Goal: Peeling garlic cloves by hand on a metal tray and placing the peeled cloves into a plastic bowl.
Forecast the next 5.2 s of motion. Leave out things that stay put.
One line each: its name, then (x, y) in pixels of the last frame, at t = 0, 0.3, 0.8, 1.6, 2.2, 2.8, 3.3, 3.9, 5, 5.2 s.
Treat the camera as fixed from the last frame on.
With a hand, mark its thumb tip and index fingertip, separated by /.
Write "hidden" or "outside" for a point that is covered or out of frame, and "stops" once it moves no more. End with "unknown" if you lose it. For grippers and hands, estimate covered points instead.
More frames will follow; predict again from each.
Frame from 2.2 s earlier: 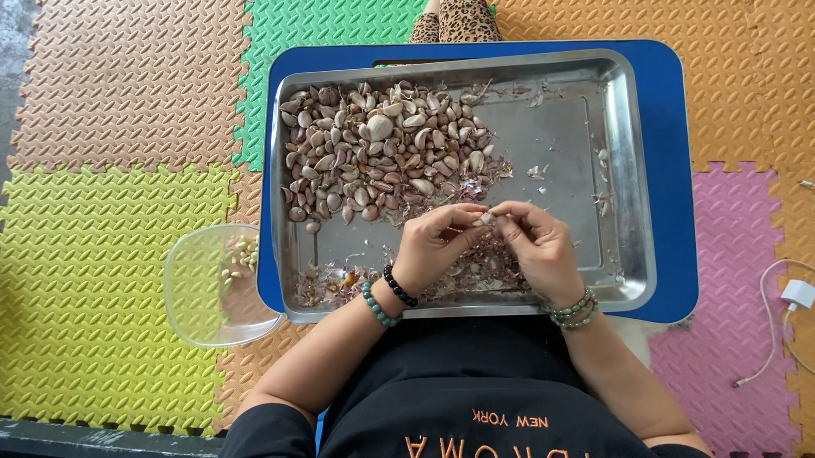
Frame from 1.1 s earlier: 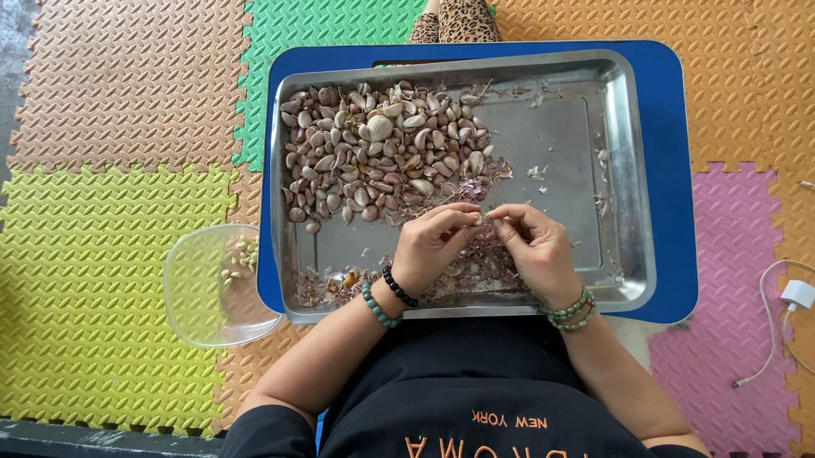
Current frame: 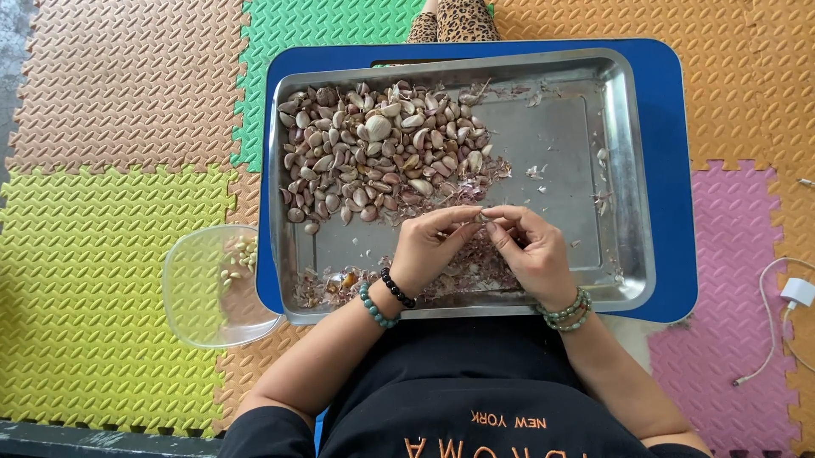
left hand: (477, 224)/(478, 210) (476, 224)/(479, 211) (473, 225)/(478, 213) (474, 228)/(478, 216) (473, 226)/(476, 214) (474, 226)/(478, 215) (470, 223)/(471, 209) (465, 212)/(471, 202) (472, 220)/(469, 211) (472, 223)/(472, 211)

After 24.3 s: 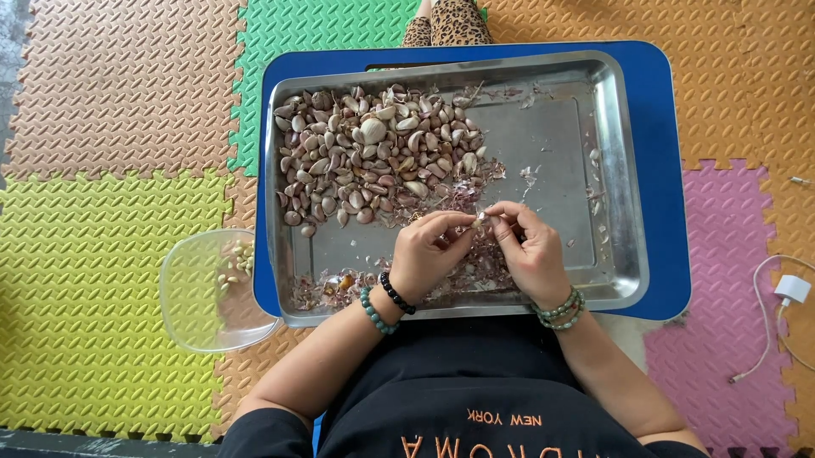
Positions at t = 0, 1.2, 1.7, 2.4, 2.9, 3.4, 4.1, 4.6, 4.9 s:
right hand: (495, 217)/(487, 215) (496, 222)/(487, 208) (487, 228)/(481, 220) (482, 230)/(479, 221) (485, 225)/(479, 219) (479, 229)/(477, 219) (483, 224)/(477, 221) (497, 218)/(489, 214) (487, 225)/(479, 212)

